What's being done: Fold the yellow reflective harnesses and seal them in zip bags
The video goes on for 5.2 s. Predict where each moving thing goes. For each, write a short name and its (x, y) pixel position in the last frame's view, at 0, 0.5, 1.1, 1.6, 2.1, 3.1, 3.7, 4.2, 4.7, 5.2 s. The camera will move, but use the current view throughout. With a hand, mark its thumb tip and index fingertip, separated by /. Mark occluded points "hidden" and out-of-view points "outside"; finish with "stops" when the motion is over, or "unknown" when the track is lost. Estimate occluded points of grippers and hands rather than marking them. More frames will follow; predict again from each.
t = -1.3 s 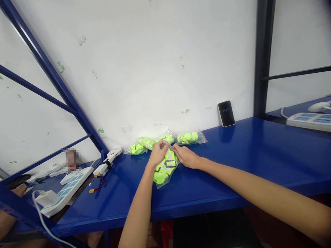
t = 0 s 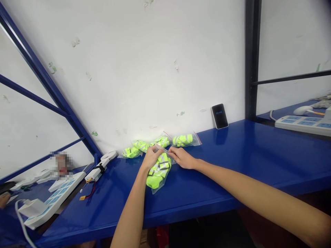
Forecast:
zip bag with yellow reflective harness: (159, 172) (158, 172) (161, 172) (161, 172) (163, 172) (157, 161) (156, 161) (157, 161) (157, 160) (159, 157)
left hand: (164, 149)/(163, 153) (164, 149)/(164, 152) (166, 148)/(169, 153) (164, 147)/(169, 154) (165, 147)/(164, 156) (169, 154)/(168, 157) (171, 159)/(170, 160) (170, 158)/(171, 160) (172, 157)/(173, 158) (155, 151)/(155, 149)
right hand: (169, 153)/(170, 157) (169, 153)/(169, 156) (169, 153)/(170, 156) (169, 153)/(170, 157) (169, 152)/(172, 156) (172, 156)/(171, 155) (172, 156)/(171, 158) (174, 156)/(175, 159) (176, 156)/(176, 158) (174, 154)/(176, 154)

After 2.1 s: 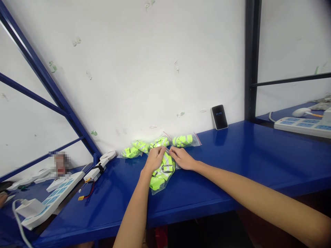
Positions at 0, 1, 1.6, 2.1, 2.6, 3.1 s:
zip bag with yellow reflective harness: (162, 172) (156, 161) (156, 161) (157, 161) (157, 160) (159, 157)
left hand: (165, 147)/(164, 156) (169, 154)/(168, 157) (171, 159)/(170, 160) (170, 158)/(170, 160) (172, 157)/(173, 158) (155, 151)/(155, 149)
right hand: (169, 152)/(172, 156) (172, 156)/(171, 155) (172, 156)/(171, 158) (174, 156)/(174, 159) (176, 156)/(176, 158) (174, 154)/(176, 154)

